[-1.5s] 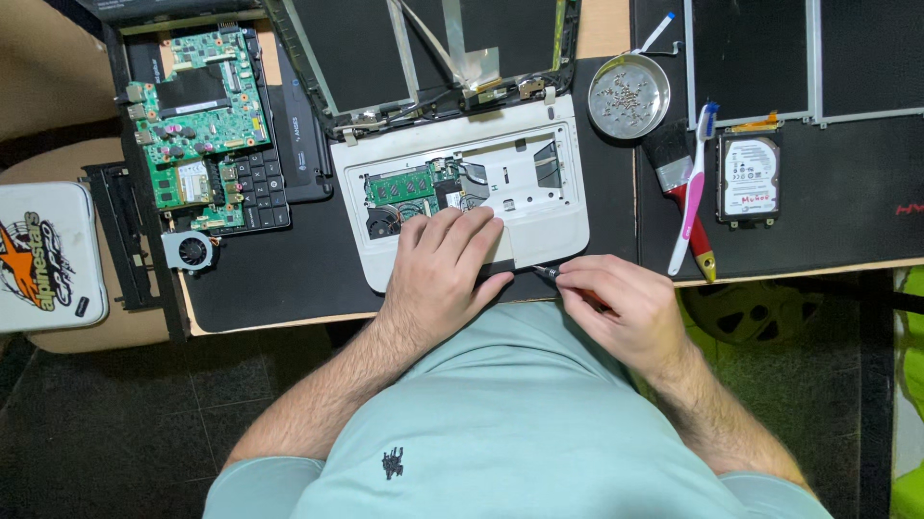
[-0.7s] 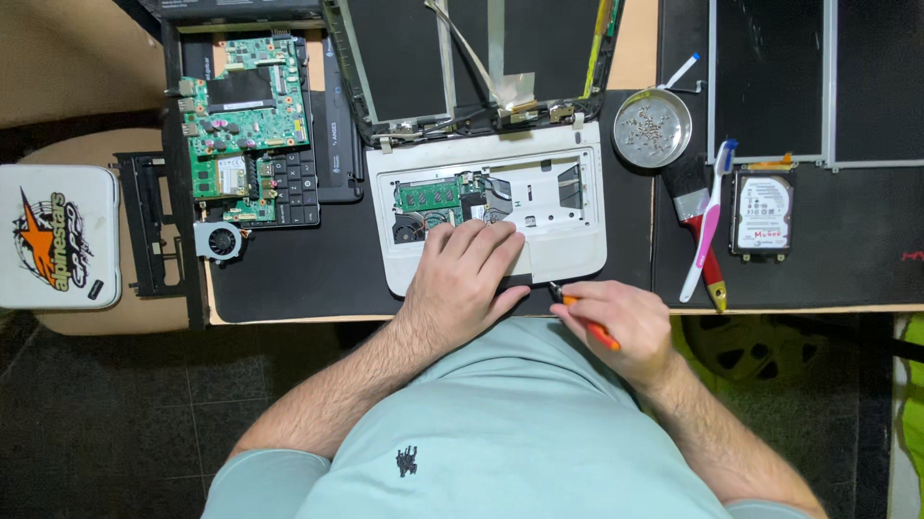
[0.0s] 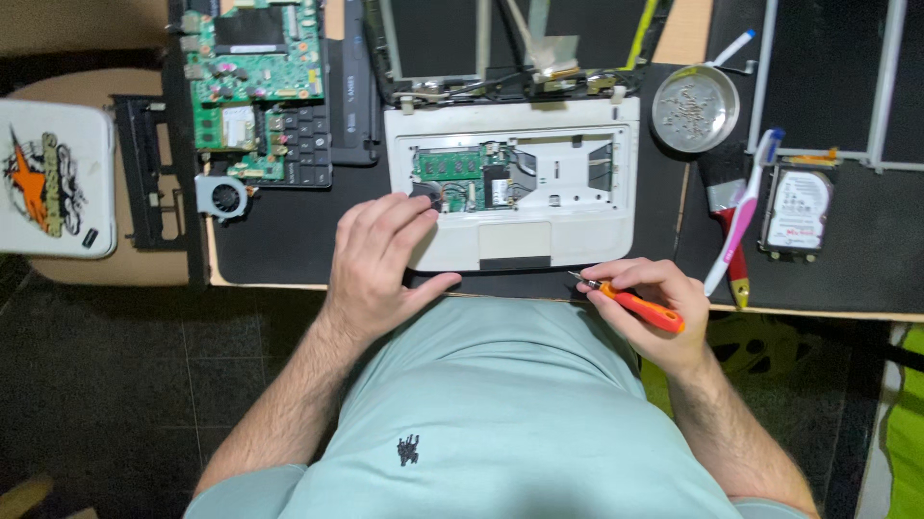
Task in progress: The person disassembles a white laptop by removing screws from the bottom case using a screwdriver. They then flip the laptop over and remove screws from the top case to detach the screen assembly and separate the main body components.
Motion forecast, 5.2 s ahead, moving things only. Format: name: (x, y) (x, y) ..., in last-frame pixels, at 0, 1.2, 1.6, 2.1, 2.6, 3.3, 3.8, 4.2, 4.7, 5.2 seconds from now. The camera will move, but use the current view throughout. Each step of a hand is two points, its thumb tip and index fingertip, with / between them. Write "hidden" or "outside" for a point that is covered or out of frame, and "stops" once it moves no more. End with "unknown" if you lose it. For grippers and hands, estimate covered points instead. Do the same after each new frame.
orange-handled screwdriver: (632, 303) (494, 295) (453, 283) (463, 260) (474, 234) (409, 211) (347, 188) (500, 116) (543, 240) (538, 246)
left hand: (466, 276)/(440, 213) (448, 270)/(426, 221) (448, 270)/(428, 220) (442, 269)/(427, 219) (434, 270)/(371, 207) (435, 268)/(384, 224) (432, 265)/(383, 236) (431, 268)/(378, 210) (436, 271)/(385, 208) (438, 276)/(387, 209)
right hand: (585, 293)/(609, 291) (471, 289)/(476, 286) (459, 323)/(477, 318) (460, 328)/(475, 315) (438, 260)/(460, 220) (404, 229)/(398, 198) (359, 225)/(361, 191) (474, 145)/(477, 142) (544, 273)/(548, 240) (550, 270)/(546, 238)

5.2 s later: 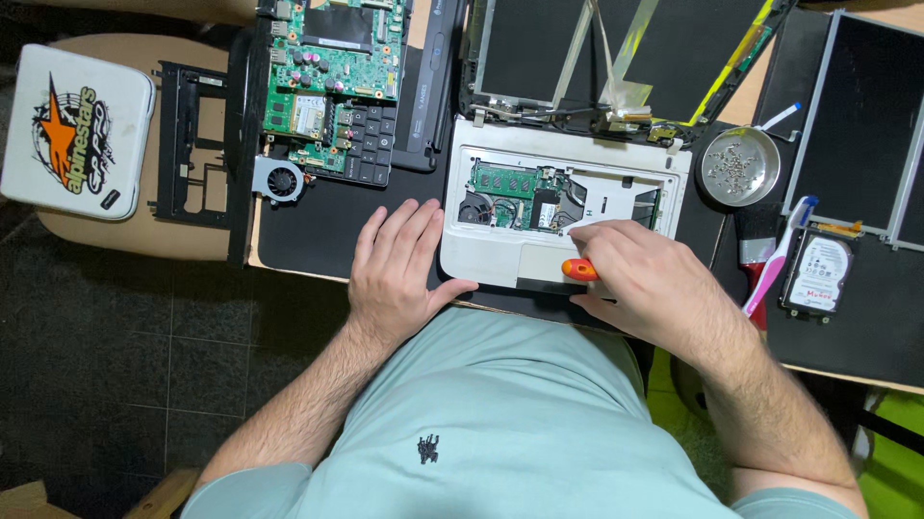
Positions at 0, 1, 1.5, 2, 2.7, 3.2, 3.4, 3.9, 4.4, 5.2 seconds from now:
orange-handled screwdriver: (580, 270) (599, 273) (600, 277) (615, 289) (630, 335) (771, 337) (737, 336) (785, 316) (730, 301) (688, 305)
white laptop top case: (560, 209) (568, 212) (566, 212) (570, 227) (583, 245) (583, 256) (584, 259) (600, 243) (585, 221) (579, 227)
left hand: (482, 286)/(442, 214) (482, 287)/(443, 214) (482, 288)/(442, 215) (483, 300)/(444, 224) (450, 280)/(448, 249) (452, 281)/(451, 269) (452, 279)/(452, 267) (462, 300)/(479, 284) (464, 304)/(481, 284) (473, 308)/(481, 290)
right hand: (587, 295)/(592, 264) (607, 299)/(614, 264) (608, 296)/(614, 267) (609, 314)/(622, 282) (607, 330)/(635, 321) (695, 324)/(739, 337) (666, 336)/(717, 339) (735, 288)/(758, 317) (679, 289)/(706, 265) (713, 278)/(713, 271)

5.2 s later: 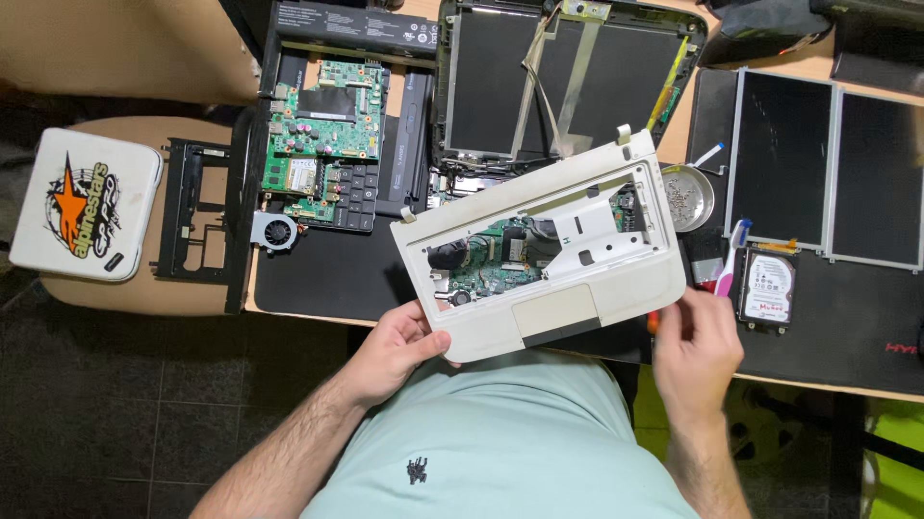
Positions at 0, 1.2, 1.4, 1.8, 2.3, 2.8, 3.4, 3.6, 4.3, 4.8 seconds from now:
white laptop top case: (540, 252) (488, 233) (487, 240) (454, 259) (428, 250) (385, 219) (293, 227) (49, 199) (121, 221) (145, 216)
black laptop top case: (196, 211) (202, 213) (197, 206) (133, 208) (220, 199) (319, 246) (284, 259) (145, 234) (150, 234) (168, 224)
left hand: (454, 333)/(461, 317) (203, 271)/(207, 275) (186, 268)/(197, 266) (133, 268)/(126, 274) (168, 329)/(157, 296) (256, 329)/(262, 314) (212, 314)/(241, 304) (100, 324)/(117, 309) (162, 290)/(173, 286) (202, 272)/(155, 302)
right hand: (671, 295)/(670, 288) (512, 302)/(510, 333) (512, 306)/(519, 337) (495, 327)/(485, 321) (452, 322)/(442, 288) (426, 330)/(410, 302) (403, 354)/(376, 313) (367, 376)/(340, 303) (393, 387)/(373, 360) (397, 386)/(377, 361)

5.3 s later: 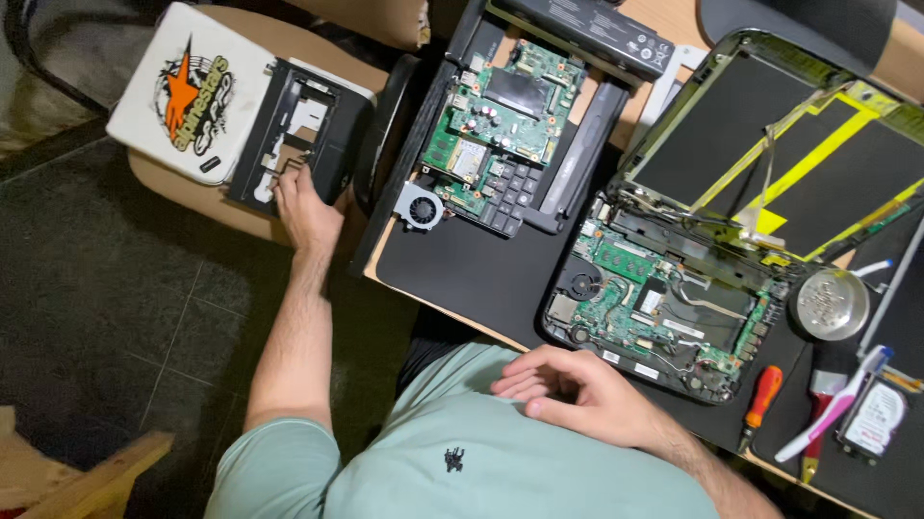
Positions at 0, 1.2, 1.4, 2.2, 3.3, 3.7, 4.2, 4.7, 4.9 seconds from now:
orange-handled screwdriver: (759, 402) (759, 402) (759, 402) (800, 368) (720, 312) (650, 246) (647, 255) (629, 257) (638, 247)
white laptop top case: (303, 127) (312, 108) (332, 121) stops
black laptop top case: (300, 140) (304, 121) (330, 137) stops
open laptop with exposed motherboard: (705, 234) (705, 234) (705, 234) (725, 238) (720, 274) (713, 268) stops
left hand: (346, 187)/(305, 166) (321, 169)/(314, 142) (319, 172)/(287, 151) (581, 289)/(602, 275) (611, 289)/(611, 267) (608, 289)/(608, 262) (582, 279)/(599, 264) stops
right hand: (525, 407)/(504, 375) (616, 434)/(592, 399) (712, 418)/(713, 396) (812, 376)/(804, 347) (691, 323)/(712, 298) (628, 249)/(647, 234) (624, 251)/(638, 243) (610, 257)/(623, 244) (618, 251)/(631, 236)

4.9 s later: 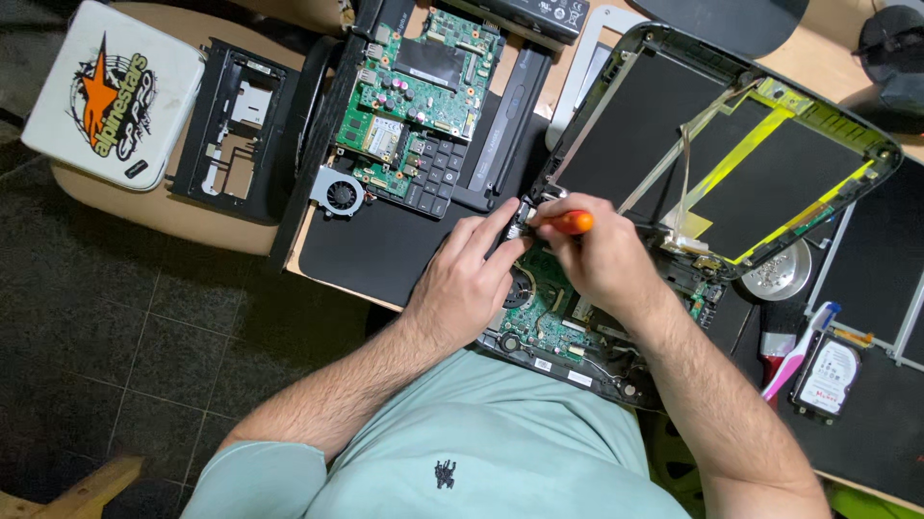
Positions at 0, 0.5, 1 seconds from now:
right hand: (543, 227)/(552, 210) (548, 214)/(569, 202) (551, 211)/(567, 204)

